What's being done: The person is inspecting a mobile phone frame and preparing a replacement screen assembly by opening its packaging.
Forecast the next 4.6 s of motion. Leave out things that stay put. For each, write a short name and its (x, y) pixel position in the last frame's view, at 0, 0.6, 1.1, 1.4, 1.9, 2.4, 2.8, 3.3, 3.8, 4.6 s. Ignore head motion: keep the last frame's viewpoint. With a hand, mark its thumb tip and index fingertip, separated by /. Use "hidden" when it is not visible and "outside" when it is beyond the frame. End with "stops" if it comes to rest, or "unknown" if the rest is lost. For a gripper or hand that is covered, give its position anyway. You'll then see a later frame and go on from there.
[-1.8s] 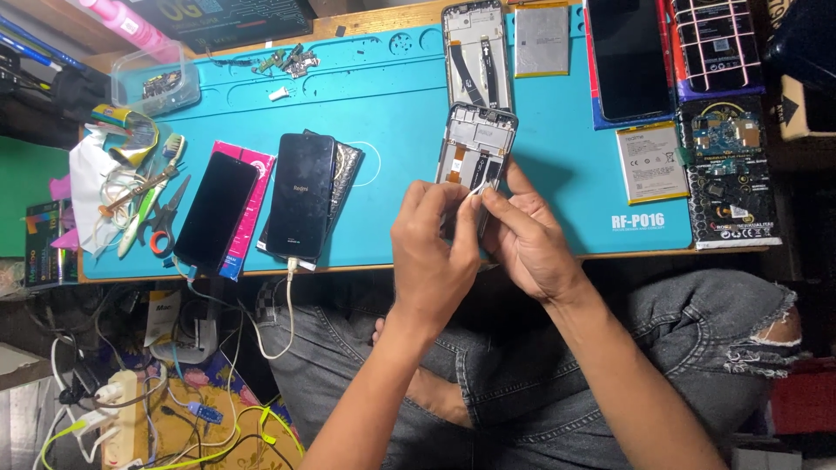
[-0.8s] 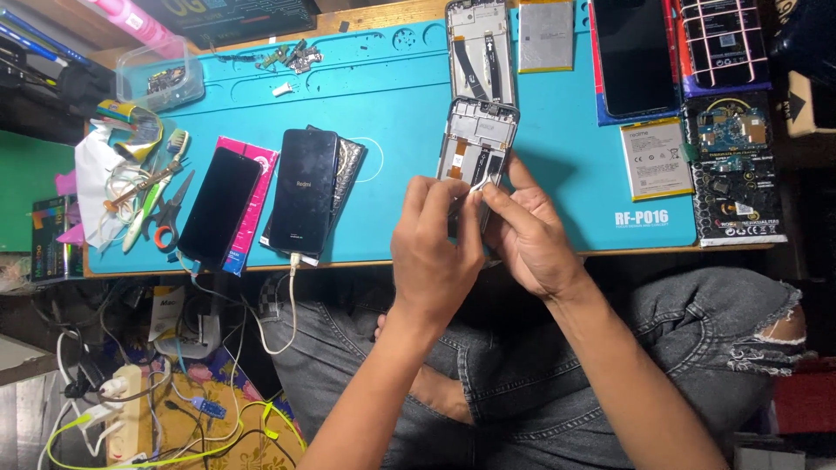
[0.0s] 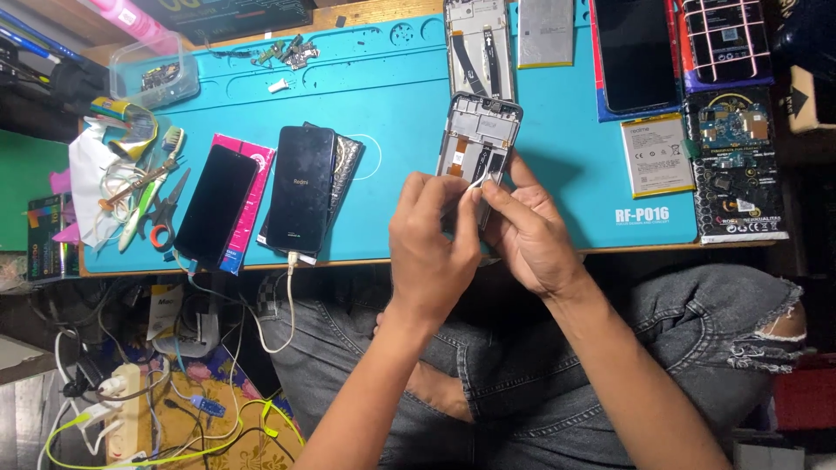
opened phone frame with orange and black flex cables: (477, 159) (469, 174) (470, 182) (463, 187) (513, 155) (508, 153) (506, 154) (494, 162) (495, 163) (468, 183)
curved metal tweezers: (472, 188) (453, 198) (471, 224) (484, 237) (303, 246) (274, 233) (231, 186) (306, 239) (246, 253) (236, 285)
left hand: (470, 192)/(468, 193) (479, 192)/(467, 178) (476, 197)/(479, 183) (465, 209)/(473, 208) (304, 259)/(314, 197) (272, 235)/(280, 179) (236, 172)/(238, 129) (313, 243)/(325, 196) (252, 237)/(265, 208) (247, 259)/(251, 246)
right hand: (483, 181)/(486, 132) (504, 174)/(484, 132) (499, 198)/(483, 146) (484, 209)/(467, 151) (546, 156)/(513, 108) (540, 149)/(511, 112) (536, 147)/(505, 114) (524, 159)/(491, 125) (524, 162)/(492, 129) (498, 159)/(483, 142)

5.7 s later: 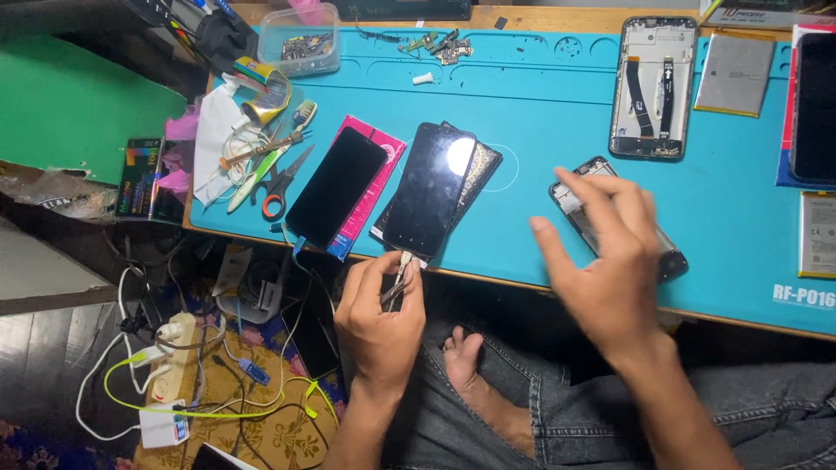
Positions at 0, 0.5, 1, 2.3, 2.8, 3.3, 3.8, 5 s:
opened phone frame with orange and black flex cables: (617, 219) (617, 219) (617, 219) (581, 276) (550, 302) (539, 332) (561, 329) (772, 204)
curved metal tweezers: (393, 290) (392, 289) (405, 305) (563, 306) (531, 321) (530, 310) (540, 312) hidden
white charging cable: (405, 265) (404, 265) (385, 328) stops
left hand: (408, 263)/(401, 255) (407, 261)/(399, 253) (428, 283)/(419, 271) (602, 299)/(594, 285) (553, 315)/(550, 313) (530, 317)/(531, 312) (539, 317)/(542, 309) (552, 320)/(542, 313)
right hand: (539, 217)/(560, 170) (480, 155)/(475, 118) (559, 197)/(590, 149) (625, 286)/(587, 239) (582, 314)/(554, 263) (544, 328)/(532, 270) (583, 335)/(561, 283) (816, 236)/(772, 172)

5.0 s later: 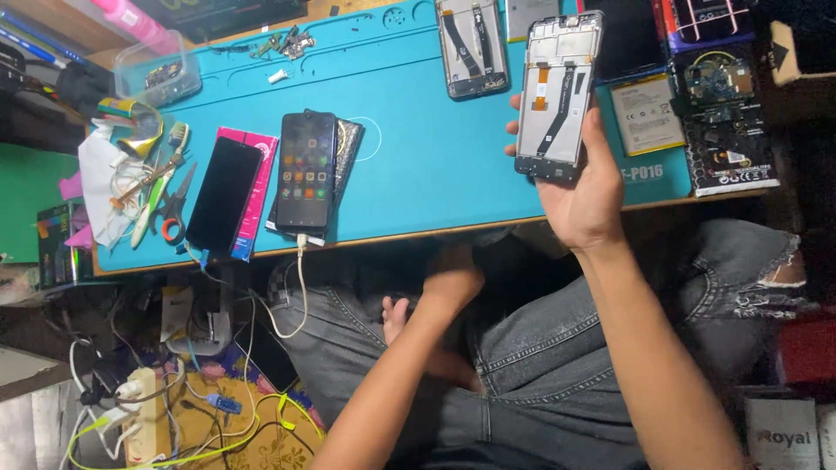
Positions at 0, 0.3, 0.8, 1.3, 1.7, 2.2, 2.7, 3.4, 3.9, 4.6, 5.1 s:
curved metal tweezers: hidden hidden hidden (448, 264) (436, 263) (409, 262) (406, 248) (404, 256) (404, 259) (408, 262) (425, 262)
round waste bucket: (481, 240) (472, 252) (473, 260) stops
left hand: (476, 266)/(469, 264) (476, 295)/(471, 282) (473, 301)/(464, 288) (450, 269)/(458, 270) (437, 282)/(451, 288) (441, 265)/(447, 254) (425, 259)/(429, 266) (452, 257)/(446, 266) (438, 250)/(448, 247) (462, 269)/(453, 264) (457, 276)/(443, 271)

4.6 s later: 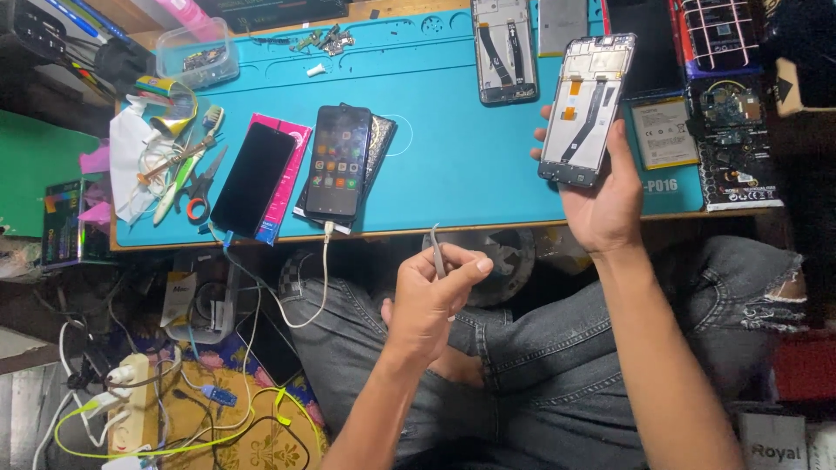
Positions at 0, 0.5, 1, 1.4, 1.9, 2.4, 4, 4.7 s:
opened phone frame with orange and black flex cables: (585, 112) (586, 113) (583, 114) (579, 114) (577, 114) (578, 114) (555, 155) (569, 133)
curved metal tweezers: (438, 255) (450, 258) (417, 280) (298, 254) (308, 245) (310, 241) (44, 372) (175, 344)
white charging cable: (324, 300) (324, 300) (324, 300) (328, 262) (329, 248) (331, 249) (119, 310) hidden
left hand: (491, 264)/(481, 259) (480, 273)/(468, 267) (432, 264)/(440, 269) (323, 238)/(308, 234) (326, 229)/(316, 226) (324, 229)/(320, 229) (55, 371)/(72, 378) (160, 320)/(154, 291)
right hand: (621, 121)/(587, 87) (620, 120)/(587, 89) (612, 125)/(575, 86) (605, 123)/(572, 85) (603, 124)/(568, 86) (601, 126)/(569, 86) (567, 142)/(555, 109) (588, 127)/(567, 96)

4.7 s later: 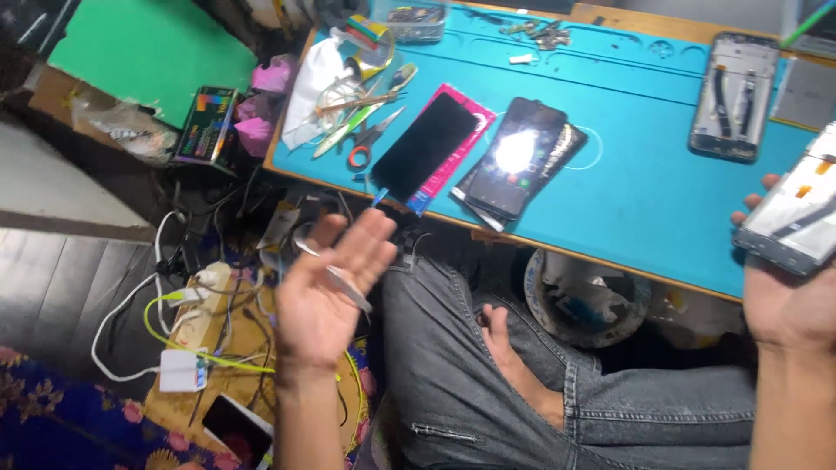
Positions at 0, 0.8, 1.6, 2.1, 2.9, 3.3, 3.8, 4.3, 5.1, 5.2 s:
opened phone frame with orange and black flex cables: (799, 209) outside outside outside outside outside outside (783, 193) (689, 198) (684, 200)
curved metal tweezers: (340, 279) (628, 317) (516, 187) (499, 186) (500, 190) (510, 198) (483, 191) (623, 250) (695, 208) (694, 208)
left hand: (333, 252)/(339, 223) (635, 317)/(659, 306) (514, 196)/(539, 152) (494, 195)/(514, 151) (499, 199)/(517, 158) (519, 198)/(538, 169) (487, 189)/(500, 158) (638, 253)/(642, 236) (704, 209)/(700, 204) (701, 212)/(699, 207)
right hand: outside/(805, 168) outside outside/(830, 161) outside/(829, 161) outside/(829, 161) outside/(829, 161) outside/(828, 160) (835, 202)/(793, 159) (714, 212)/(716, 162) (714, 215)/(715, 166)

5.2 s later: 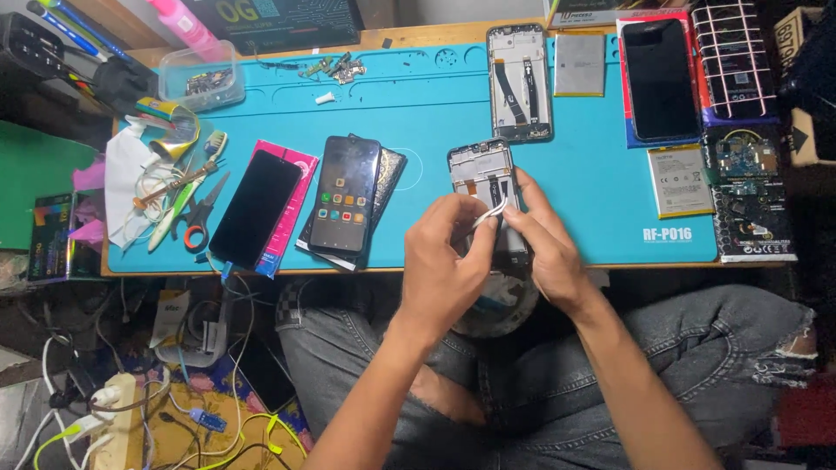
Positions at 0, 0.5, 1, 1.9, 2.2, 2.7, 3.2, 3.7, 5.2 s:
curved metal tweezers: (483, 217) (481, 218) (483, 214) (486, 213) (490, 210) (498, 206) (470, 221) (486, 214) (429, 238)
left hand: (489, 219)/(488, 213) (491, 218)/(491, 216) (491, 217)/(493, 214) (496, 214)/(496, 212) (493, 211)/(490, 210) (494, 212)/(494, 214) (501, 210)/(493, 209) (510, 198)/(498, 180) (465, 235)/(467, 234)
right hand: (513, 211)/(508, 163) (517, 208)/(510, 164) (510, 208)/(514, 165) (511, 205)/(517, 157) (508, 204)/(506, 159) (513, 202)/(509, 160) (523, 197)/(492, 178) (533, 194)/(493, 187) outside

